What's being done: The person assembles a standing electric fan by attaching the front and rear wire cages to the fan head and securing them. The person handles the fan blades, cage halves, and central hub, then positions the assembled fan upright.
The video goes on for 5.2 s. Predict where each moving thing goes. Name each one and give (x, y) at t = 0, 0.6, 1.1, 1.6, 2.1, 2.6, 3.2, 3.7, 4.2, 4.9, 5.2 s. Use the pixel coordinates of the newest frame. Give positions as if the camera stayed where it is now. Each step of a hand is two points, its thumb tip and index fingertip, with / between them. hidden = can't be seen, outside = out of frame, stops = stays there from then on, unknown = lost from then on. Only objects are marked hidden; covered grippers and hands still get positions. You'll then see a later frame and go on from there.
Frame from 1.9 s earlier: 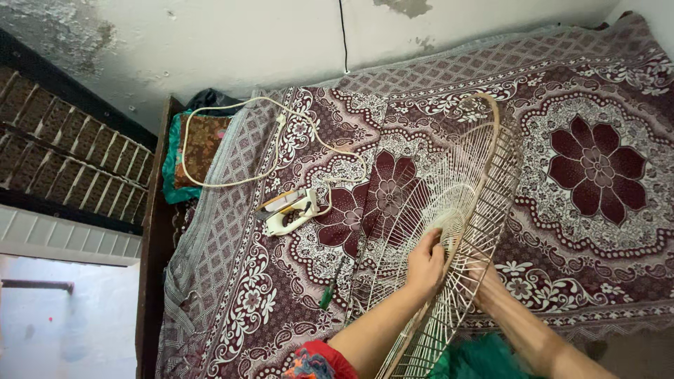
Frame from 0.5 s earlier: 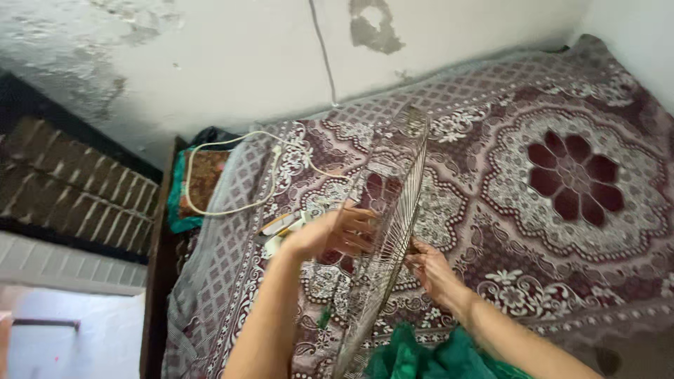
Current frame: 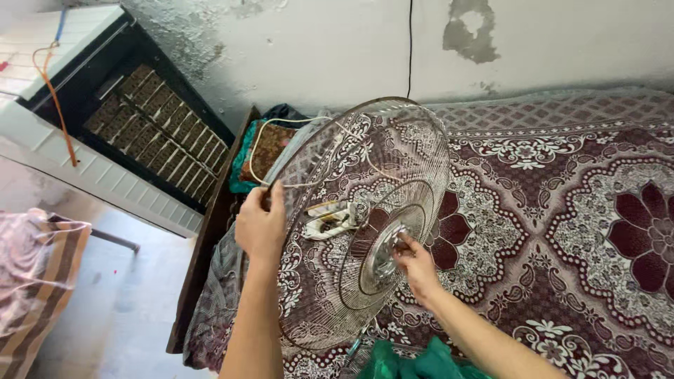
round wire front fan cage with chrome hub: (371, 232) (314, 224) (297, 224) (300, 226) (304, 229) (298, 234) (287, 228) (308, 231) (294, 319) outside outside
left hand: (279, 182)/(271, 193) (207, 184)/(211, 203) (203, 200)/(208, 220) (211, 207)/(202, 217) (220, 214)/(197, 211) (206, 233)/(189, 230) (184, 228)/(171, 227) (218, 179)/(213, 173) (266, 178)/(270, 161) (280, 263)/(294, 237) (303, 346)/(329, 310)
right hand: (396, 258)/(401, 235) (345, 243)/(349, 232) (339, 217)/(349, 206) (360, 217)/(378, 206) (374, 204)/(390, 203) (385, 176)/(402, 184) (373, 180)/(401, 174) (434, 210)/(493, 220) outside outside unknown

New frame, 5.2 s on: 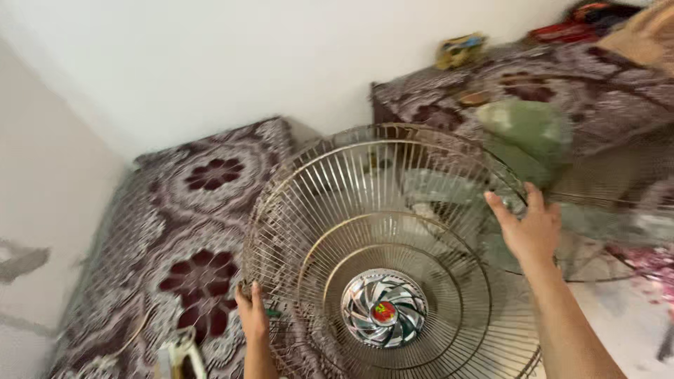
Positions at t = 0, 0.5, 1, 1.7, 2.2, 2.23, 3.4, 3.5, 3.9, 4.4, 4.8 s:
round wire front fan cage with chrome hub: (390, 279) (506, 304) (529, 289) (523, 266) (525, 263) (525, 263) (552, 247) (555, 245) (558, 241) stops
left hand: (255, 283)/(236, 283) (360, 248)/(341, 240) (395, 228)/(376, 217) (406, 205)/(391, 191) (409, 203)/(396, 190) (409, 203)/(396, 189) (428, 212)/(409, 196) stops
right hand: (487, 198)/(528, 185) outside outside outside outside outside outside outside outside stops

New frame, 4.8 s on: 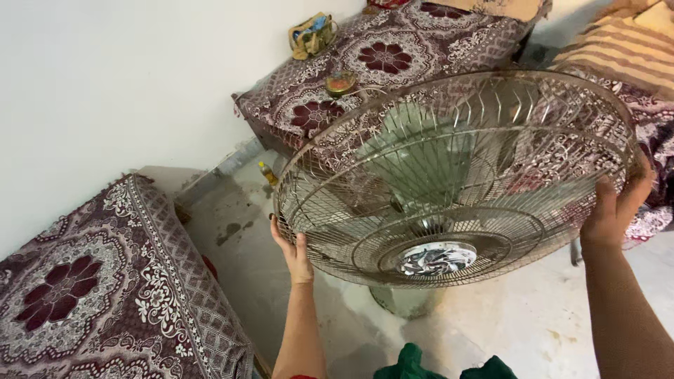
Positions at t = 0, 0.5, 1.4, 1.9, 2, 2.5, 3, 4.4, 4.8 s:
round wire front fan cage with chrome hub: (444, 205) (446, 204) (446, 206) (452, 209) (443, 212) (454, 209) (475, 207) (479, 215) (454, 220)
left hand: (301, 230)/(272, 216) (294, 230)/(262, 225) (319, 222)/(278, 227) (412, 173)/(345, 138) (431, 155)/(369, 107) (484, 110)/(424, 79) (483, 102)/(426, 80) (479, 112)/(425, 89) (422, 103)/(413, 80)
right hand: (600, 180)/(633, 157) (601, 184)/(639, 157) (608, 182)/(644, 161) (605, 186)/(640, 164) (606, 185)/(641, 164) (600, 180)/(641, 164) (534, 100)/(540, 35) (539, 97)/(539, 71) (420, 96)/(430, 80)

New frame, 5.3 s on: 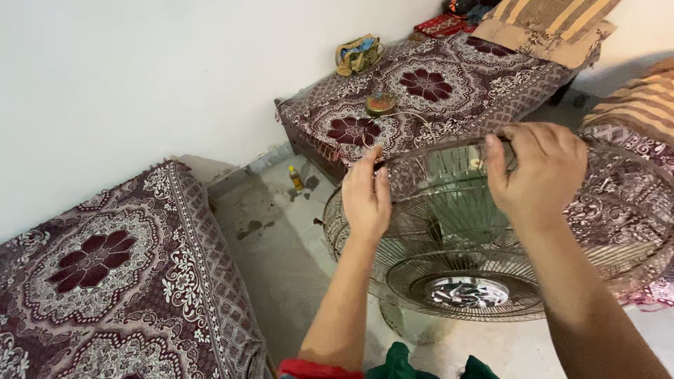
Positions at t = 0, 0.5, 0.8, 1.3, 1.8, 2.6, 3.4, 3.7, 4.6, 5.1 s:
round wire front fan cage with chrome hub: (484, 244) (479, 242) (473, 244) (472, 243) (474, 247) (488, 242) (494, 240) (501, 240) (497, 257) (518, 243)
left hand: (382, 169)/(378, 149) (370, 170)/(371, 153) (368, 176)/(370, 154) (366, 182)/(370, 154) (367, 182)/(370, 158) (407, 131)/(415, 132) (416, 135)/(414, 160) (404, 130)/(402, 148) outside (649, 249)/outside
right hand: (493, 138)/(505, 139) (384, 176)/(401, 167) (392, 163)/(408, 176) (382, 194)/(409, 183) (389, 216)/(412, 197) (390, 213)/(413, 197) (391, 217)/(412, 197) (392, 217)/(410, 194) (613, 229)/(669, 187) outside

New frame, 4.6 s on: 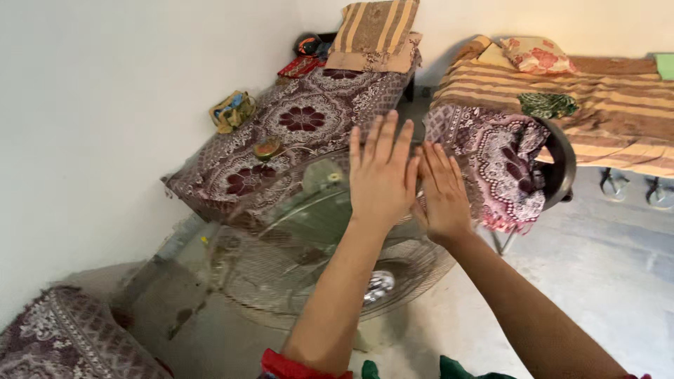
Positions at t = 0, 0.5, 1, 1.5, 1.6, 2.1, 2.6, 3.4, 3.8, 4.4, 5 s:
round wire front fan cage with chrome hub: (339, 253) (359, 233) (355, 232) (354, 233) (355, 232) (356, 230) (364, 226) (360, 229) (360, 238) (371, 246) (373, 243)
green standing fan with blades and rear cage: (332, 226) (359, 214) (355, 211) (356, 212) (356, 211) (357, 210) (365, 206) (371, 206) (362, 208) (366, 212) (367, 211)
left hand: (415, 155)/(404, 123) (447, 197)/(441, 141) (455, 199)/(440, 147) (458, 198)/(442, 149) (458, 197)/(442, 148) (460, 195)/(443, 147) (459, 195)/(445, 144) (502, 240)/(497, 218) (482, 250)/(482, 229) stops
right hand: (409, 195)/(421, 152) (473, 130)/(456, 118) (431, 140)/(418, 158) (434, 144)/(422, 162) (436, 151)/(422, 157) (440, 151)/(425, 160) (472, 160)/(449, 159) (486, 223)/(476, 211) (486, 225)/(477, 209) (476, 228)/(471, 214) (478, 231)/(471, 218)

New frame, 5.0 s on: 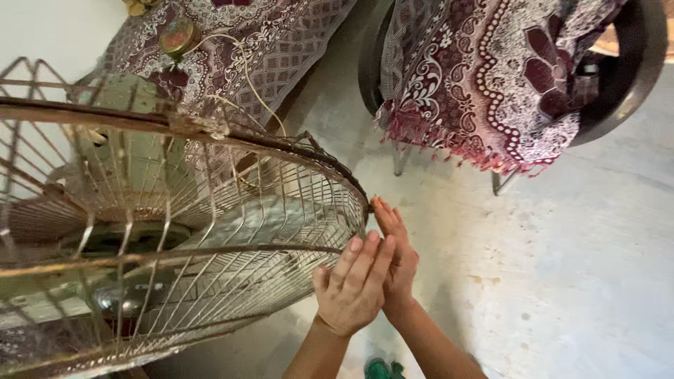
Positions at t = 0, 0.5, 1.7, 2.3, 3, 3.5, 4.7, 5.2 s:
round wire front fan cage with chrome hub: (147, 268) outside (32, 297) (80, 287) (67, 300) (70, 296) (239, 209) (215, 246)
green standing fan with blades and rear cage: (128, 205) (21, 227) (24, 258) (64, 253) (39, 256) (42, 252) (217, 180) (207, 205)
left hand: (374, 269)/(386, 240) (372, 320)/(380, 272) outside outside outside/(0, 337) outside/(5, 335) (156, 359)/(171, 340) (169, 350)/(167, 341)
right hand: (384, 235)/(380, 205) (404, 238)/(411, 174) outside outside outside outside outside (146, 374)/outside

